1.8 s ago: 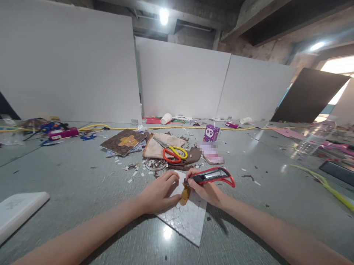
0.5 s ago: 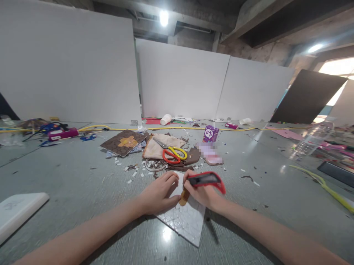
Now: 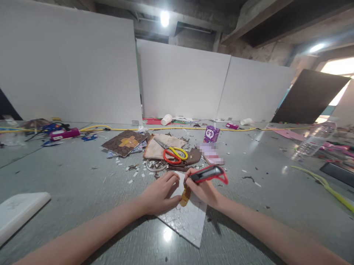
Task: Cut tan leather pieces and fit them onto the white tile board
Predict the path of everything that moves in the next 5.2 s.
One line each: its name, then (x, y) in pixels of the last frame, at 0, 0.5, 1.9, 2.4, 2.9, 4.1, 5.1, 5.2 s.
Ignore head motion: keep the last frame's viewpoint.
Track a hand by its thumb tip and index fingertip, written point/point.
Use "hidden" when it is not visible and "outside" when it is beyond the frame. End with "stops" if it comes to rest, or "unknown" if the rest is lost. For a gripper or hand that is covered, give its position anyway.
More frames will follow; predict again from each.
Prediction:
red and black utility knife: (207, 174) (208, 179) (211, 175) (214, 168) (212, 172) (202, 166) stops
left hand: (180, 196)/(181, 189) (179, 197)/(181, 189) (181, 197)/(183, 186) (181, 197)/(185, 188) stops
right hand: (188, 180)/(187, 182) (188, 181)/(187, 183) (189, 182)/(184, 180) (191, 174)/(188, 175) (190, 180)/(188, 183) (188, 182)/(193, 176) stops

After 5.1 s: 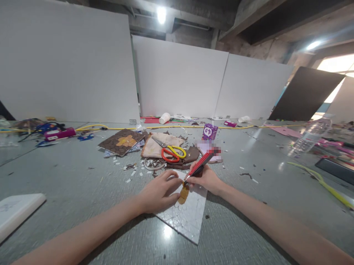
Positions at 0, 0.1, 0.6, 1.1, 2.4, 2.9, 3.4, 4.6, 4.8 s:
red and black utility knife: (200, 164) (200, 164) (207, 160) (208, 166) (209, 168) (209, 167) (215, 160) (207, 166) (207, 165)
left hand: (180, 195)/(185, 185) (180, 195)/(186, 185) (179, 195)/(185, 184) (179, 194)/(183, 181) (179, 194)/(185, 185) (180, 194)/(185, 185) (176, 188)/(185, 183) (172, 190)/(180, 184) (172, 190)/(180, 183)
right hand: (186, 180)/(192, 172) (186, 181)/(191, 173) (188, 174)/(193, 171) (188, 171)/(185, 173) (189, 175)/(187, 179) (189, 174)/(188, 177) (192, 166)/(193, 167) (187, 174)/(190, 179) (187, 173)/(191, 178)

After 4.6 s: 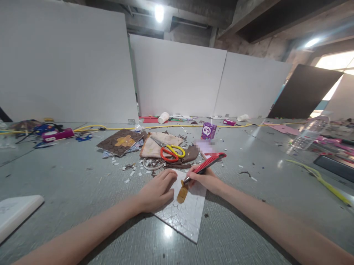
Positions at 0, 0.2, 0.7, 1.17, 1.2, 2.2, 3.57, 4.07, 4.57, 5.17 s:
red and black utility knife: (205, 165) (205, 164) (204, 165) (210, 161) (211, 161) (207, 191) (213, 185) stops
scissors with red and yellow handles: (169, 150) (169, 150) (169, 150) (169, 150) (169, 150) (169, 150) (171, 143) (198, 138) (198, 139) (193, 145)
white tile board: (182, 207) (182, 207) (182, 207) (182, 207) (182, 207) (176, 203) stops
left hand: (171, 190)/(179, 183) (171, 190)/(179, 182) (171, 190)/(179, 183) (173, 189)/(184, 182) (173, 189)/(184, 183) (178, 191)/(175, 183) (165, 179)/(170, 175) (166, 137)/(168, 132) (167, 136)/(170, 137) (168, 156)/(171, 153)
right hand: (185, 174)/(188, 178) (186, 172)/(189, 177) (186, 175)/(189, 179) (193, 163)/(194, 168) (193, 163)/(194, 168) (196, 171)/(190, 171) (171, 150)/(176, 148) (188, 147)/(196, 153) (186, 145)/(191, 152) (179, 150)/(177, 159)

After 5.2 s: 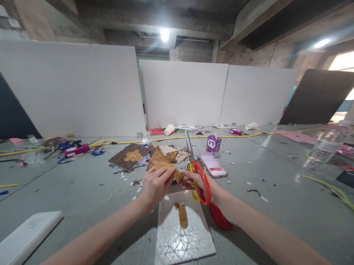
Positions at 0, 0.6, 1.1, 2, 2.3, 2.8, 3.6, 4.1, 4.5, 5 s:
scissors with red and yellow handles: (195, 168) (198, 168) (199, 167) (202, 165) (203, 165) (202, 165) (207, 180) (200, 178) stops
left hand: (173, 174)/(176, 170) (177, 183)/(179, 168) (173, 176)/(169, 168) (181, 176)/(182, 170) (181, 167)/(182, 164) (182, 174)/(183, 165) (172, 165)/(170, 155) stops
right hand: (183, 170)/(181, 178) (183, 174)/(193, 175) (184, 172)/(195, 173) (187, 169)/(196, 171) (189, 168)/(197, 169) (189, 168)/(198, 170) (206, 173)/(224, 196) (200, 175)/(215, 193) unknown

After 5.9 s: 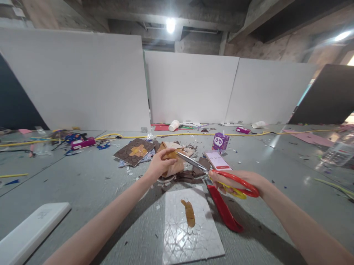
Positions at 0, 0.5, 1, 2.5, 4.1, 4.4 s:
scissors with red and yellow handles: (215, 176) (215, 183) (214, 186) (216, 182) hidden (184, 164)
small tan leather strip: hidden hidden hidden hidden (177, 176) (185, 183)
left hand: (177, 161)/(176, 150) (168, 170)/(177, 161) (170, 179)/(182, 170) (168, 177)/(180, 167) (179, 178)/(179, 178) (184, 185)/(184, 180)
right hand: (211, 174)/(223, 191) (215, 185)/(231, 198) (210, 190)/(230, 200) (213, 185)/(233, 192) unknown

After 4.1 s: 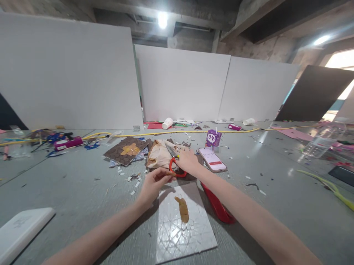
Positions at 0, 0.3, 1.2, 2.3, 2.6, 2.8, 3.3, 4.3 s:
small tan leather strip: (170, 174) (178, 181) (173, 181) (178, 190) (181, 184) (180, 187) (177, 178) (173, 157)
left hand: (172, 176)/(172, 176) (177, 182)/(177, 177) (174, 180)/(173, 188) (181, 207)/(181, 199) (182, 187)/(180, 183) (182, 186)/(181, 185) (178, 177)/(174, 176) (176, 157)/(173, 155)

